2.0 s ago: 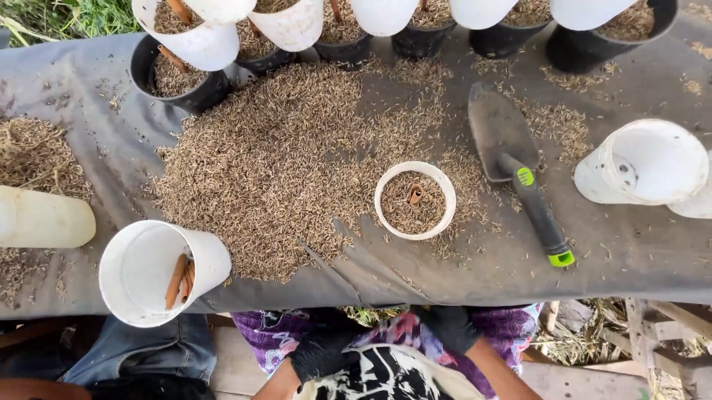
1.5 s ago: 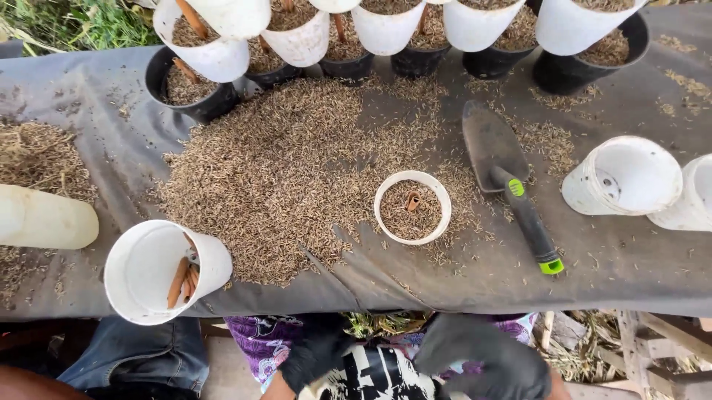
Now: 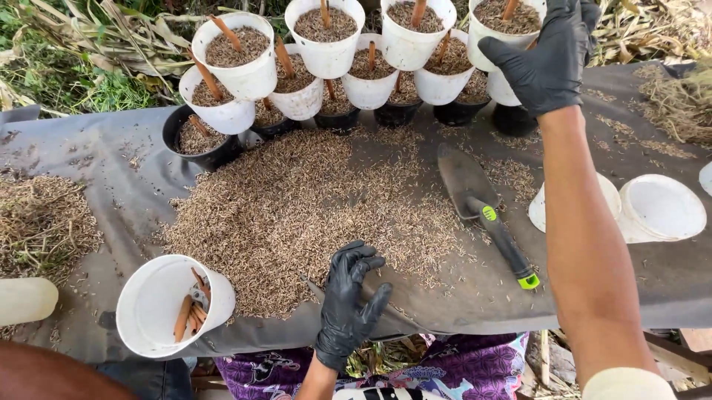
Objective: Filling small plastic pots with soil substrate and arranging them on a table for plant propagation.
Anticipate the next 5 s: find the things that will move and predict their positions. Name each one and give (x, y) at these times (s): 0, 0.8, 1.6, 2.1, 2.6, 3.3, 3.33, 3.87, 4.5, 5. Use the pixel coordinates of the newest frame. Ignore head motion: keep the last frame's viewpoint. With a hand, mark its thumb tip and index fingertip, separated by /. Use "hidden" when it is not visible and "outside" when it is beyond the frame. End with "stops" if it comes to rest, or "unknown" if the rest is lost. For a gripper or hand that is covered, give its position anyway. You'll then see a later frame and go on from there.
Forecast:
white pot filled with substrate and a cinnamon stick: (503, 31) (492, 53) stops
empty small white plastic pot: (606, 198) (606, 198) (575, 194) (580, 190) (492, 234) (460, 252) stops
empty small white plastic pot: (541, 208) (541, 208) (541, 208) (541, 208) (541, 208) (579, 188) (580, 187) (565, 184) (597, 246) (618, 228)
empty small white plastic pot: (535, 213) (535, 213) (535, 213) (535, 213) (535, 213) (535, 213) (535, 213) (544, 243) (561, 268) (566, 233)
left hand: (388, 280)/(381, 261) (386, 281)/(381, 262) (386, 287)/(378, 262) (384, 286)/(380, 265) (385, 286)/(381, 264) (390, 290)/(383, 266) (391, 291)/(384, 266) (387, 290)/(382, 267) (384, 294)/(378, 272) (384, 295)/(375, 266)
right hand: (483, 38)/outside (488, 47)/outside (560, 223)/(559, 202) (572, 213)/(573, 203) (499, 269)/(531, 246) (578, 215)/(581, 211) (579, 212)/(584, 210) (568, 222)/(574, 218) (600, 286)/(604, 270) (604, 268)/(617, 257)

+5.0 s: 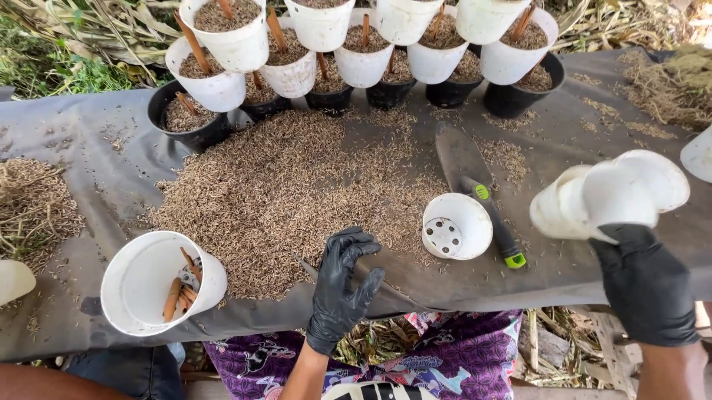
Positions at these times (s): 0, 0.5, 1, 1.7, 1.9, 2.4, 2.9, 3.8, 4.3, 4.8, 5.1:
garden trowel with green accents: (474, 187) (474, 187) (474, 187) (474, 187) (474, 187) (474, 187) (474, 187) (474, 187) (474, 187) (474, 187) (490, 175)
empty small white plastic pot: (610, 200) (396, 124) (440, 155) (419, 176) stops
empty small white plastic pot: (558, 208) (376, 146) (384, 134) stops
empty small white plastic pot: (602, 194) (602, 194) (602, 194) (602, 194) (602, 194) (533, 166) (520, 146) stops
empty small white plastic pot: (612, 191) (612, 191) (612, 191) (612, 191) (612, 191) (547, 156) (565, 131) (559, 181) (577, 179) stops
empty small white plastic pot: (661, 178) (661, 178) (661, 178) (661, 178) (644, 182) (576, 140) (604, 118) (594, 169) (659, 190) (643, 196) (643, 196)
left hand: (382, 269)/(372, 239) (379, 262)/(375, 241) (378, 261)/(370, 239) (380, 265)/(371, 237) (377, 266)/(367, 241) (375, 265)/(369, 243) (368, 273)/(375, 258) (374, 262)/(370, 239) (377, 267)/(372, 242) (392, 260)/(375, 222) (399, 273)/(376, 228)
right hand: (595, 241)/(607, 230) (409, 152)/(403, 147) (451, 185)/(441, 174) (571, 168)/(580, 151) (625, 202)/(638, 185) (567, 170)/(585, 162) (612, 153)/(625, 146) (589, 200)/(600, 194) (643, 211)/(651, 202) (492, 244)/(508, 206) (513, 220)/(506, 184)

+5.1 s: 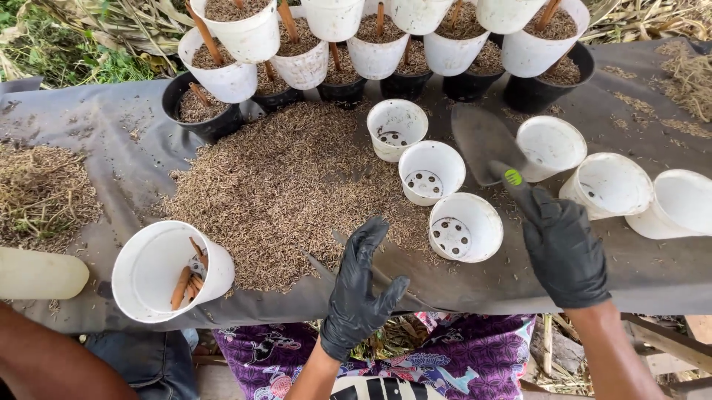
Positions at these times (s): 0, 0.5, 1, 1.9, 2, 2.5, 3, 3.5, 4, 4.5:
garden trowel with green accents: (507, 173) (394, 219) (312, 241) (326, 245) (326, 245) (320, 246) stops
empty small white plastic pot: (465, 228) (465, 228) (465, 228) (466, 223) (466, 221) (466, 222) (476, 227) (561, 293) (593, 306) (595, 278)
empty small white plastic pot: (432, 172) (432, 172) (432, 172) (427, 171) (427, 171) (427, 171) (445, 170) (520, 221) (554, 238) (541, 218)
empty small white plastic pot: (397, 129) (397, 129) (397, 129) (399, 121) (399, 121) (406, 121) (422, 131) (485, 173) (513, 178) (489, 164)
left hand: (406, 272)/(383, 225) (412, 293)/(418, 244) (349, 264)/(370, 257) (370, 268)/(372, 260) (368, 270)/(367, 257) (369, 266)/(372, 260) (365, 270)/(362, 257) (360, 272)/(370, 260) (369, 274)/(362, 258) (365, 272)/(364, 262)
right hand: (531, 221)/(524, 183) (440, 265)/(438, 256) (461, 218)/(457, 184) (452, 212)/(429, 172) (451, 211)/(428, 171) (449, 209)/(426, 170) (461, 208)/(432, 157) (544, 257)/(502, 200) (569, 256)/(529, 190) (569, 220)/(520, 199)

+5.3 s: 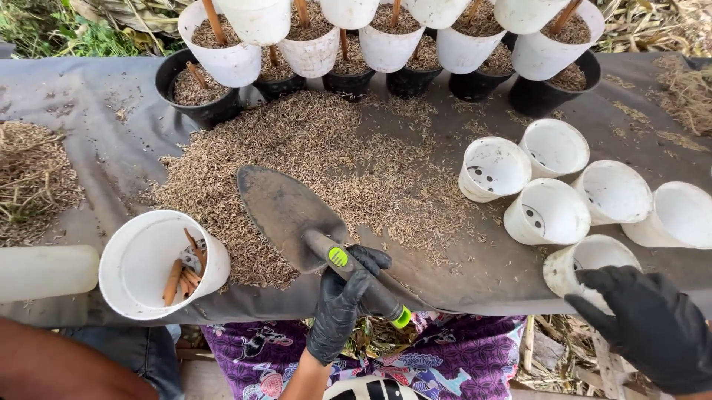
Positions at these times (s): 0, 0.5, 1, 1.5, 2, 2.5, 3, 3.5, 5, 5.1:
garden trowel with green accents: (324, 247) (352, 264) (392, 208) (413, 181) (396, 191) (388, 187) (378, 182) (367, 177) stops
pile of rice husk substrate: (284, 176) (284, 176) (284, 176) (284, 176) (284, 186) (286, 192) (289, 194) stops
left hand: (370, 282)/(366, 271) (390, 273)/(396, 260) (404, 267)/(403, 256) (331, 190)/(303, 161) (312, 139)/(273, 114) (301, 102)/(251, 87) (300, 86)/(268, 92) (296, 119)/(283, 137) (297, 114)/(286, 123) (294, 116)/(285, 124)
right hand: (572, 305)/(584, 274) (478, 331)/(475, 287) (434, 249)/(428, 212) (448, 227)/(447, 194) (425, 239)/(417, 211) (304, 142)/(302, 91) (295, 124)/(305, 91) (306, 167)/(289, 118) (297, 130)/(293, 129) (301, 115)/(290, 112)

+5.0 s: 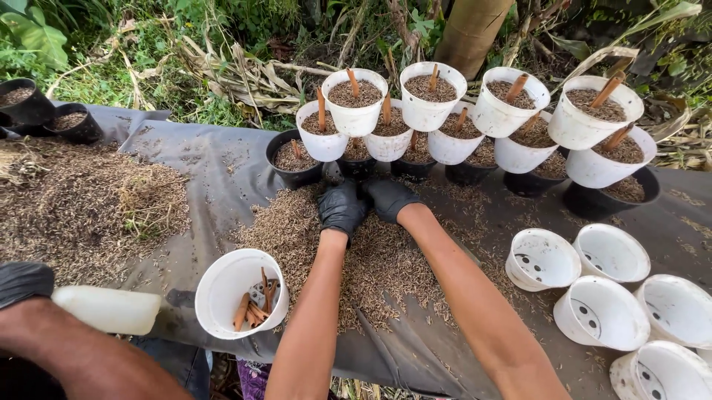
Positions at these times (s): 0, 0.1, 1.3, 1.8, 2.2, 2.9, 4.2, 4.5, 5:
left hand: (371, 188)/(360, 194) (368, 190)/(358, 195) (373, 198)/(367, 196) (373, 193)/(367, 198) (392, 183)/(389, 175) (411, 195)/(395, 172) (405, 173)/(393, 186) (408, 175)/(399, 183) (419, 178)/(410, 187)
right hand: (366, 200)/(363, 199) (373, 189)/(364, 186) (390, 191)/(394, 189) (371, 200)/(374, 198) (424, 191)/(429, 189) (431, 188)/(432, 175) (396, 201)/(392, 193) (462, 193)/(464, 185) (464, 192)/(477, 197)

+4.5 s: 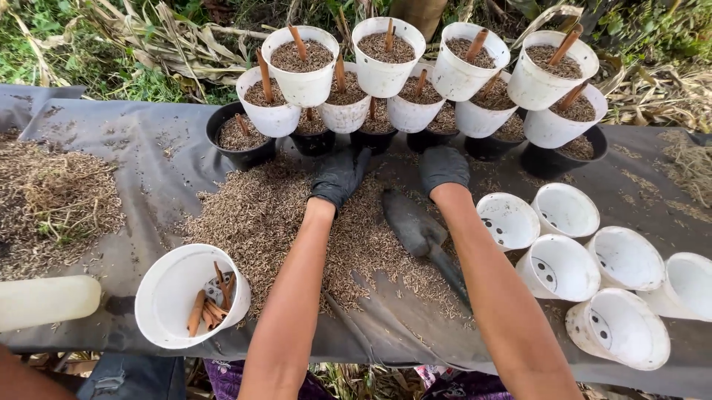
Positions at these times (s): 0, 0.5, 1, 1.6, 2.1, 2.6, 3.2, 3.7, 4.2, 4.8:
larger white pot of cinnamon sticks: (192, 296) (192, 296) (192, 296) (192, 296) (192, 296) (192, 296) (192, 296) (192, 296) (192, 296) (160, 307)
pile of rice husk substrate: (306, 233) (304, 239) (300, 240) (298, 239) (295, 238) (301, 233) (316, 233) (320, 233) (308, 233) (303, 241)
left hand: (369, 149)/(361, 158) (381, 151)/(372, 161) (423, 153)/(411, 155) (433, 145)/(420, 154) (423, 150)/(417, 156) (392, 156)/(384, 171) (371, 166)/(358, 180) (362, 172)/(355, 191) (1, 322)/(58, 181) outside
right hand: (425, 163)/(427, 155) (427, 162)/(440, 166) (426, 161)/(437, 164) (422, 151)/(434, 161) (414, 164)/(425, 160) (398, 183)/(404, 181) (386, 188)/(388, 183) (370, 181)/(369, 174) (349, 188)/(345, 178) (345, 195)/(340, 177)

